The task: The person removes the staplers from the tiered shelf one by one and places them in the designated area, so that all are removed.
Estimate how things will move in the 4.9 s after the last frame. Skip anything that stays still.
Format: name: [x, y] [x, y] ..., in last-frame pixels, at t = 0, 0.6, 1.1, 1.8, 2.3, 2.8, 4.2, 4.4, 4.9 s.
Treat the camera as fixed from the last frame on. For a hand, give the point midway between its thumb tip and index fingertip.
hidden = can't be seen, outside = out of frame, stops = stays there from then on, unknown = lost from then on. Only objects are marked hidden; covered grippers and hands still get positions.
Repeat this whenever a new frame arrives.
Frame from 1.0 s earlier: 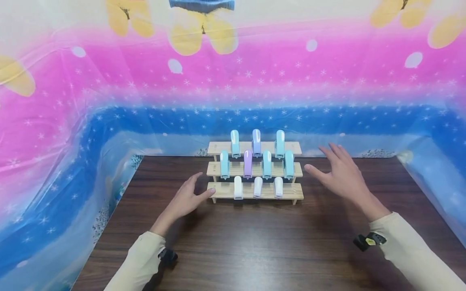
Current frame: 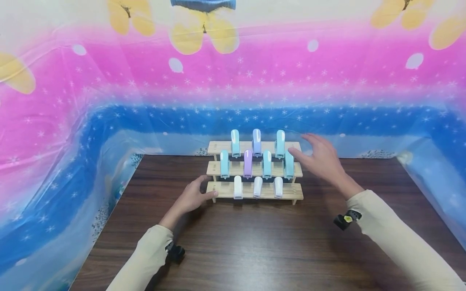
mint green stapler: [280, 142] [280, 142] [280, 142] [280, 142] [282, 138] [286, 134] [315, 144] [318, 150] [319, 161]
right hand: [287, 142] [276, 141] [272, 142] [272, 142] [273, 138] [278, 136] [305, 144] [309, 149] [312, 159]

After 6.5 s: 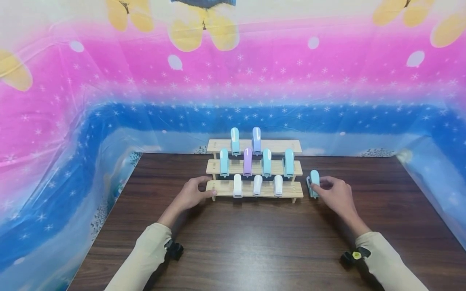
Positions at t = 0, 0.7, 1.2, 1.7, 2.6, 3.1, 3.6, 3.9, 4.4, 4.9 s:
right hand: [306, 180] [306, 182] [309, 175] [307, 156] [283, 141] [264, 138] [254, 140] [251, 141] stops

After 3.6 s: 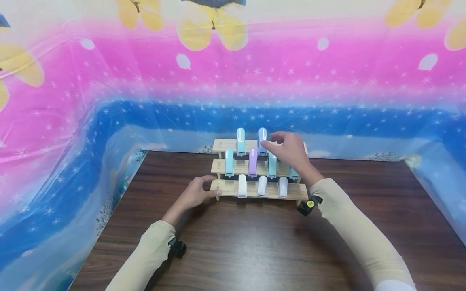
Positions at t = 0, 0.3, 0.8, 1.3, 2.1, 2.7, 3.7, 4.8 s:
lavender blue stapler: [262, 141] [262, 140] [262, 141] [263, 140] [271, 133] [291, 134] [318, 144] [336, 171]
right hand: [259, 140] [257, 141] [255, 144] [255, 144] [264, 137] [282, 137] [307, 146] [328, 170]

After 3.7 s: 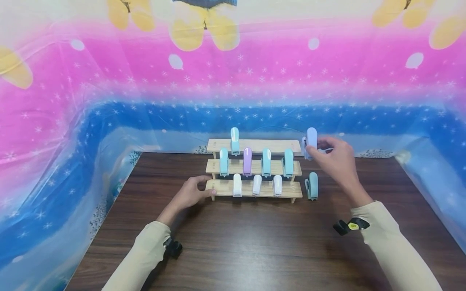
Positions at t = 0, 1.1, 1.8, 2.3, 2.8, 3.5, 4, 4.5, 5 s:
lavender blue stapler: [310, 142] [328, 169] [325, 183] stops
right hand: [300, 144] [321, 168] [317, 181] [317, 184] [320, 177] [307, 153] [281, 143] [257, 140] [239, 139]

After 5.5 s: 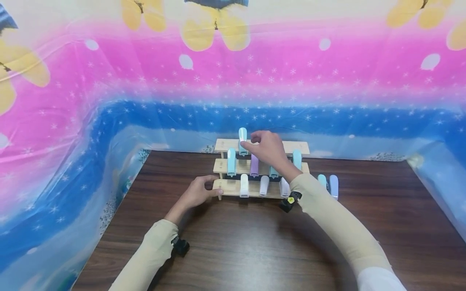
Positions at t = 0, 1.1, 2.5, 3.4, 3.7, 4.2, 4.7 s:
mint green stapler: [243, 141] [243, 141] [273, 129] [308, 140] [317, 143] [333, 151] [347, 169]
right hand: [240, 140] [237, 144] [267, 134] [300, 143] [308, 146] [324, 153] [339, 167]

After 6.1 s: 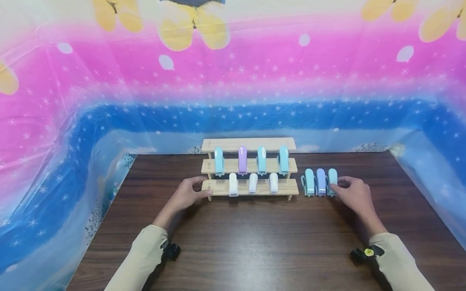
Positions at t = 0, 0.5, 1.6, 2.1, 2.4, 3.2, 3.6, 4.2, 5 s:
right hand: [325, 180] [326, 179] [323, 165] [309, 160] [303, 157] [285, 159] [280, 160] stops

